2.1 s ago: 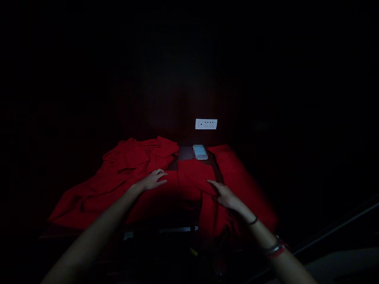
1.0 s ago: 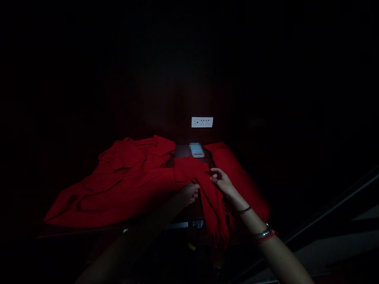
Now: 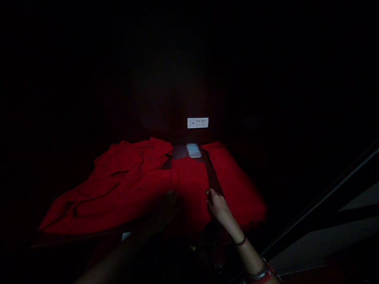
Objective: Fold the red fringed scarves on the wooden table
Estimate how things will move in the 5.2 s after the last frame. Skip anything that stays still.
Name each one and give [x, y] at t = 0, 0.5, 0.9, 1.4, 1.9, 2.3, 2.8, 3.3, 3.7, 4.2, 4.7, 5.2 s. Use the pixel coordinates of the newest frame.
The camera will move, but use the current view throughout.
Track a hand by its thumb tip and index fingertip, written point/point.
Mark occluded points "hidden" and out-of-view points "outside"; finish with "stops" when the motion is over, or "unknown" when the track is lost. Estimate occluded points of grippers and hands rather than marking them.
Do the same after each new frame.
left hand: [177, 204]/[178, 194] [180, 194]/[181, 188] [186, 191]/[186, 178] [186, 180]/[184, 170] [171, 181]/[176, 175] [178, 183]/[181, 176] [184, 185]/[184, 176] [181, 178]/[186, 173] [172, 183]/[179, 178] [181, 172]/[181, 166] [177, 170]/[177, 164] [175, 172]/[172, 166]
right hand: [209, 200]/[205, 195] [214, 192]/[209, 188] [194, 192]/[197, 180] [191, 175]/[194, 168] unknown

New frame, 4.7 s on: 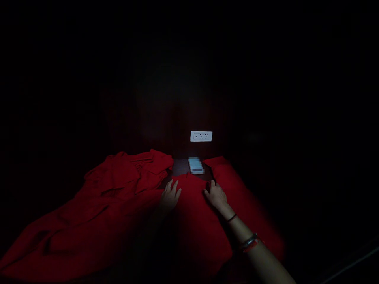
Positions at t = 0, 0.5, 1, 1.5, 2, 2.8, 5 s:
left hand: [178, 189]/[178, 181] [176, 190]/[172, 183] [174, 188]/[172, 182] [178, 192]/[174, 183] [176, 189]/[173, 182] [185, 196]/[185, 187] [182, 198]/[185, 188]
right hand: [204, 190]/[209, 184] [211, 192]/[211, 182] [207, 200]/[209, 183] [206, 195]/[212, 183] [213, 194]/[215, 179] [202, 184]/[199, 177] [192, 172]/[191, 171]

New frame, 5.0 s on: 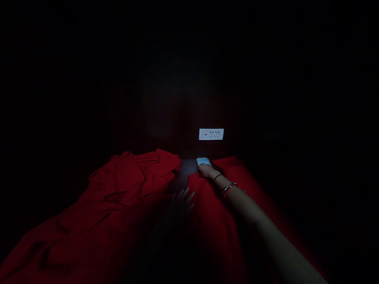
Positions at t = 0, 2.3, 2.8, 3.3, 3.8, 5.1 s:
red fringed scarf: [208, 213] [206, 209] [209, 216] [212, 220] [210, 219] [209, 225]
left hand: [191, 204]/[194, 193] [192, 172]/[192, 173] [185, 180]/[185, 173] [189, 205]/[192, 193] [191, 203]/[193, 190] [175, 198]/[180, 194]

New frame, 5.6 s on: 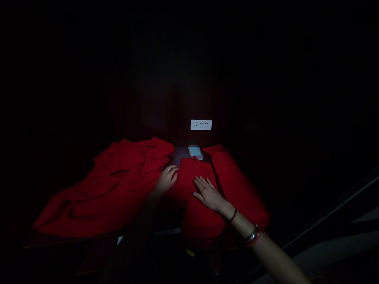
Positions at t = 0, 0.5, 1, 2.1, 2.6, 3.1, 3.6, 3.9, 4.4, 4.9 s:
left hand: [177, 175]/[180, 170] [183, 183]/[186, 177] [191, 195]/[188, 196] [185, 201]/[187, 193] [186, 199]/[187, 191] [184, 199]/[187, 194] [186, 189]/[189, 190] [181, 188]/[184, 189] [188, 204]/[189, 192] [194, 193]/[194, 180]
right hand: [193, 195]/[192, 182] [212, 195]/[213, 182] [219, 194]/[217, 184] [221, 195]/[217, 188] [221, 195]/[220, 186] [221, 194]/[217, 188] [217, 189]/[216, 183] [220, 192]/[217, 183] [208, 199]/[205, 187] [219, 187]/[218, 174]

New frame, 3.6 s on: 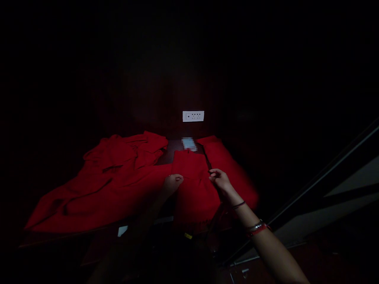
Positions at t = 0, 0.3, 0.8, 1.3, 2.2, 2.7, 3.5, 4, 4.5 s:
left hand: [181, 180]/[184, 181] [176, 180]/[179, 180] [183, 193]/[184, 183] [189, 183]/[187, 171] [196, 185]/[197, 175] [181, 180]/[178, 173] [174, 178]/[175, 175] [182, 188]/[185, 179] [186, 175]/[187, 166]
right hand: [210, 178]/[210, 172] [214, 180]/[211, 173] [202, 188]/[199, 177] [212, 176]/[211, 164] [213, 185]/[211, 182] [212, 182]/[209, 175] [213, 184]/[208, 176] [206, 189]/[201, 180] [192, 180]/[192, 170]

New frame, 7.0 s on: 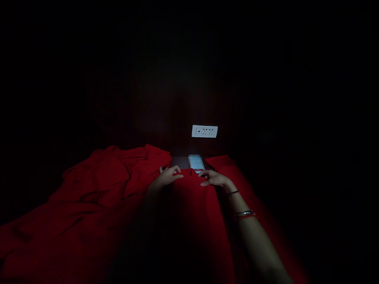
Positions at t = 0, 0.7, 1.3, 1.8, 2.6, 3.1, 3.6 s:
red fringed scarf: [194, 211] [195, 216] [196, 224] [193, 233] [181, 234] [179, 244] [181, 235]
left hand: [182, 176]/[179, 174] [187, 199]/[185, 186] [186, 209]/[185, 194] [167, 210]/[163, 194] [82, 202]/[84, 203] [115, 209]/[117, 210] [82, 246]/[95, 219]
right hand: [200, 186]/[197, 179] [194, 187]/[194, 172] [193, 207]/[195, 191] [189, 215]/[193, 195] [178, 216]/[174, 215] [150, 218]/[150, 195] [150, 212]/[142, 205]

